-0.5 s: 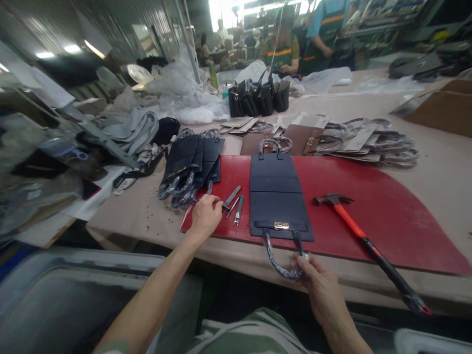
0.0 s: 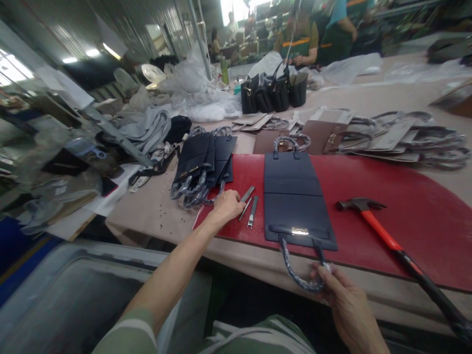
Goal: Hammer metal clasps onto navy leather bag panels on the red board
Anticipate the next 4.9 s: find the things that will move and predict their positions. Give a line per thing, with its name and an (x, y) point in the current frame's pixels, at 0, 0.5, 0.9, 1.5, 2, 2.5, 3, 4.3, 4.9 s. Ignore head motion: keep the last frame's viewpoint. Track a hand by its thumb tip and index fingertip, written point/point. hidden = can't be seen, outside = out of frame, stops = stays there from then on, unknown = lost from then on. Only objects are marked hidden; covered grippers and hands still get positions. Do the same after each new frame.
wide two-prong metal punch: (246, 197) (237, 194) (240, 193) (256, 216) (259, 220) (261, 225) (259, 227) (265, 227) (271, 224)
left hand: (246, 205)/(241, 205) (239, 201)/(233, 203) (240, 201)/(236, 206) (267, 223)/(269, 219) (270, 224)/(271, 222) (272, 228)/(274, 226) (271, 229)/(274, 227) (275, 228)/(279, 226) (275, 228)/(280, 226)
right hand: (318, 266)/(314, 269) (319, 266)/(314, 270) (320, 266)/(314, 270) (319, 265)/(312, 269) (320, 265)/(312, 269) (321, 267)/(312, 269) (320, 267)/(312, 269) (320, 268)/(312, 270) (360, 269)/(357, 265)

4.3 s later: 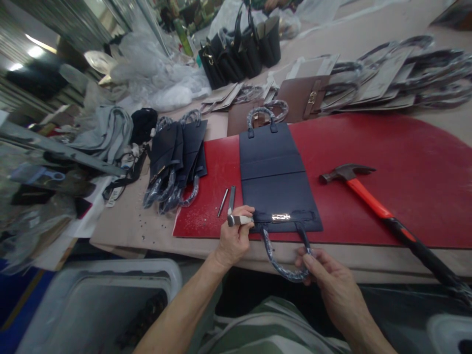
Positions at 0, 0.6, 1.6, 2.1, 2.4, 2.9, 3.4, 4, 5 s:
claw hammer with orange and black handle: (384, 214) (384, 214) (349, 236) (314, 258) (346, 246) (386, 222) (389, 235) stops
wide two-prong metal punch: (240, 220) (247, 215) (253, 208) (254, 212) (255, 207) (252, 209) (239, 216) (237, 212) (263, 202)
left hand: (249, 220)/(252, 218) (251, 220)/(256, 217) (252, 220)/(258, 216) (253, 220)/(259, 217) (253, 219)/(259, 217) (254, 220)/(259, 216) (251, 223)/(253, 220) (251, 219)/(251, 214) (281, 213)/(279, 205)
right hand: (302, 253)/(297, 253) (344, 249)/(342, 243) unknown

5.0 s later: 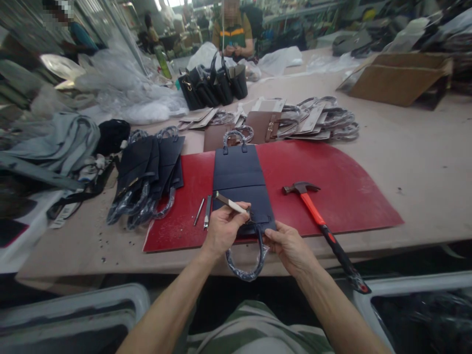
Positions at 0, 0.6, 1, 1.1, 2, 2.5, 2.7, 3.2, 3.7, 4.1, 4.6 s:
claw hammer with orange and black handle: (322, 225) (322, 225) (322, 225) (322, 225) (321, 223) (342, 210) (332, 232) (343, 228) (322, 212) stops
wide two-prong metal punch: (234, 206) (242, 205) (244, 207) (245, 209) (258, 217) (262, 214) (262, 213) (263, 214) (262, 212) (213, 195) (182, 207)
left hand: (248, 213)/(247, 207) (254, 214)/(254, 207) (254, 216)/(255, 211) (254, 217)/(256, 213) (260, 224)/(264, 220) (261, 224)/(266, 221) (261, 224)/(265, 222) (262, 224)/(265, 223) (261, 224)/(264, 223) (230, 198)/(231, 198) (180, 216)/(175, 221)
right hand: (262, 231)/(263, 227) (263, 230)/(263, 230) (263, 231)/(262, 232) (262, 232)/(261, 233) (315, 223)/(320, 218) (328, 204)/(328, 219) (335, 228)/(350, 243) (326, 229)/(341, 240) (291, 212)/(290, 197) (263, 228)/(259, 212) (263, 228)/(259, 214)

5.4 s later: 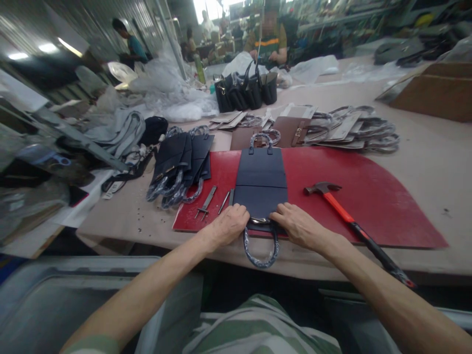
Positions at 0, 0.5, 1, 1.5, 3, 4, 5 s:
narrow flat metal punch: (231, 199) (231, 199) (231, 199) (231, 199) (248, 202) (251, 215) (255, 212)
left hand: (239, 220)/(243, 222) (234, 221)/(244, 223) (241, 222)/(250, 222) (207, 199)/(211, 200) (256, 207)/(251, 202) (256, 219)/(257, 215) (259, 217)/(262, 215)

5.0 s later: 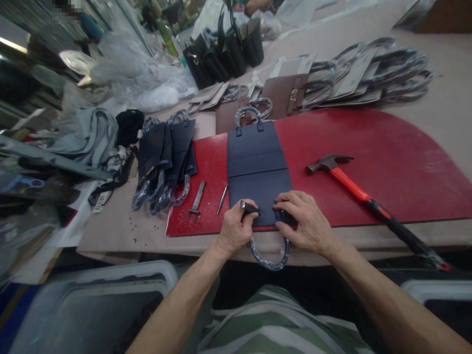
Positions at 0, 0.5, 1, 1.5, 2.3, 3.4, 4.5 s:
claw hammer with orange and black handle: (365, 199) (365, 199) (358, 213) (330, 233) (347, 215) (341, 200) (341, 200)
right hand: (280, 222)/(276, 210) (331, 200)/(331, 190) (344, 209)/(351, 207) (329, 233)/(352, 246) (334, 216)/(346, 229) (294, 233)/(302, 229) (273, 238)/(274, 231)

